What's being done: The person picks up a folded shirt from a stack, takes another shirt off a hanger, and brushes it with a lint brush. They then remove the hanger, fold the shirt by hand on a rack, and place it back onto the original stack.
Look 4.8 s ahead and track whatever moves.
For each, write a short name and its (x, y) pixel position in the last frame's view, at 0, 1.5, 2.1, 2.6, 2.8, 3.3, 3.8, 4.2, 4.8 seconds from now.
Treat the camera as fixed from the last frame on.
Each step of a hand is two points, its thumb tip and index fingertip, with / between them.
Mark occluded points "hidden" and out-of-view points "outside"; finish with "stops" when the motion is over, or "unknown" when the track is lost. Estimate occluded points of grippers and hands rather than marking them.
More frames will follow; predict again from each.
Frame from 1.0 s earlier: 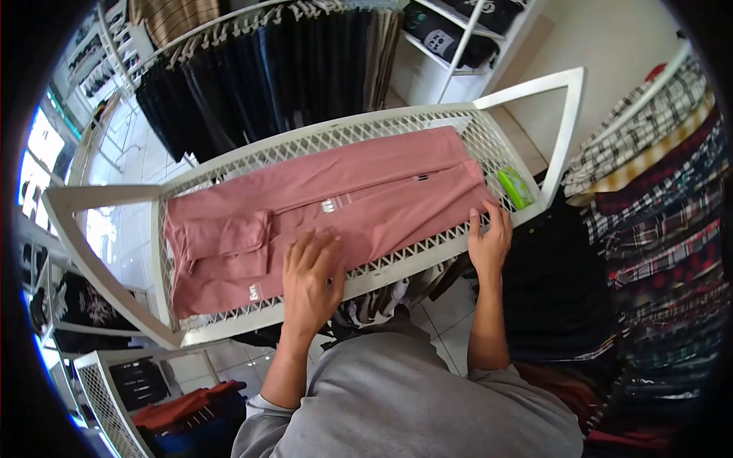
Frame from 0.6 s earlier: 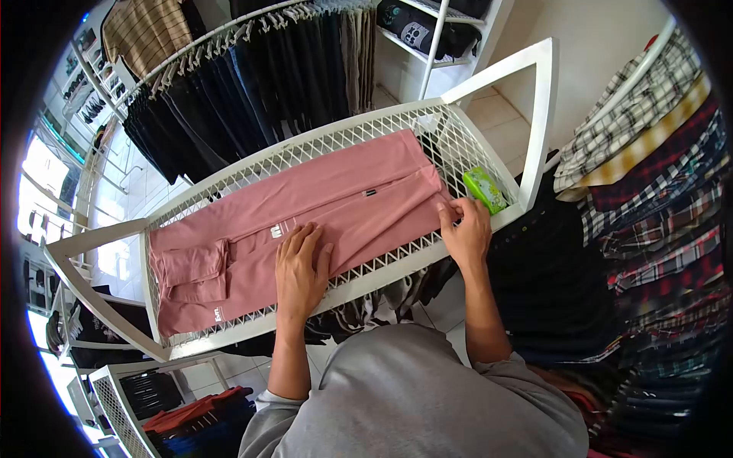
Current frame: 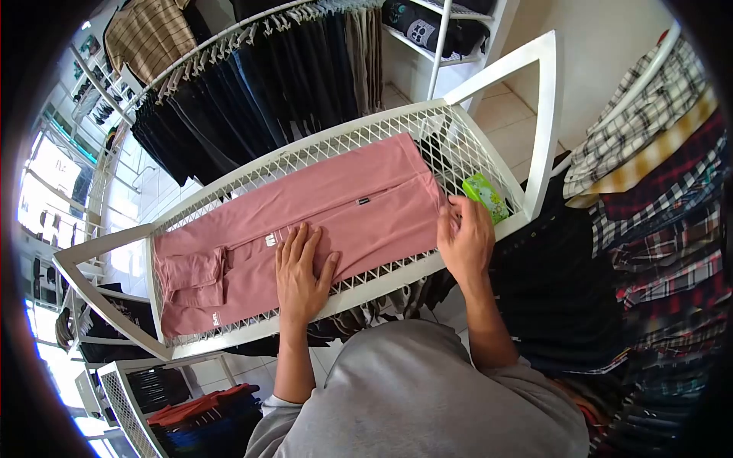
pink t-shirt: (300, 231) (287, 239) (192, 274) (200, 283) (196, 283) (178, 290) (103, 234) (224, 300) (234, 283)
left hand: (336, 256)/(316, 230) (377, 214)/(380, 212) (158, 328)/(160, 319) (159, 331)/(161, 333) (165, 323)/(159, 330) (163, 324)/(160, 332) unknown
right hand: (445, 211)/(453, 200) (371, 113)/(368, 111) (154, 185)/(155, 183) (161, 237)/(167, 228) (163, 239)/(166, 226) (131, 222)/(133, 214) (107, 98)/(111, 80) (290, 225)/(277, 213) (262, 232)/(272, 221)

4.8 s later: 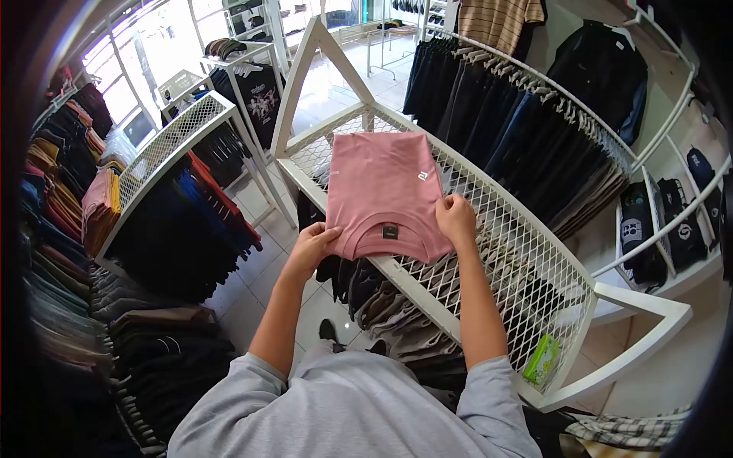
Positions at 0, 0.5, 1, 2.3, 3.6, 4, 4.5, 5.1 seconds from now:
pink t-shirt: (385, 195) (353, 235) (227, 250) (80, 206) (89, 207) stops
left hand: (337, 227)/(339, 228) (326, 228)/(331, 224) (204, 245)/(215, 226) (64, 208)/(67, 203) (79, 227)/(77, 226) (84, 238)/(84, 238) (86, 213)/(86, 208) (91, 190)/(91, 189)
right hand: (434, 201)/(444, 205) (396, 241)/(402, 237) (264, 245)/(270, 230) (83, 178)/(84, 175) (99, 196)/(105, 186) (103, 197)/(109, 190) (91, 210)/(92, 198) (90, 189)/(94, 182)

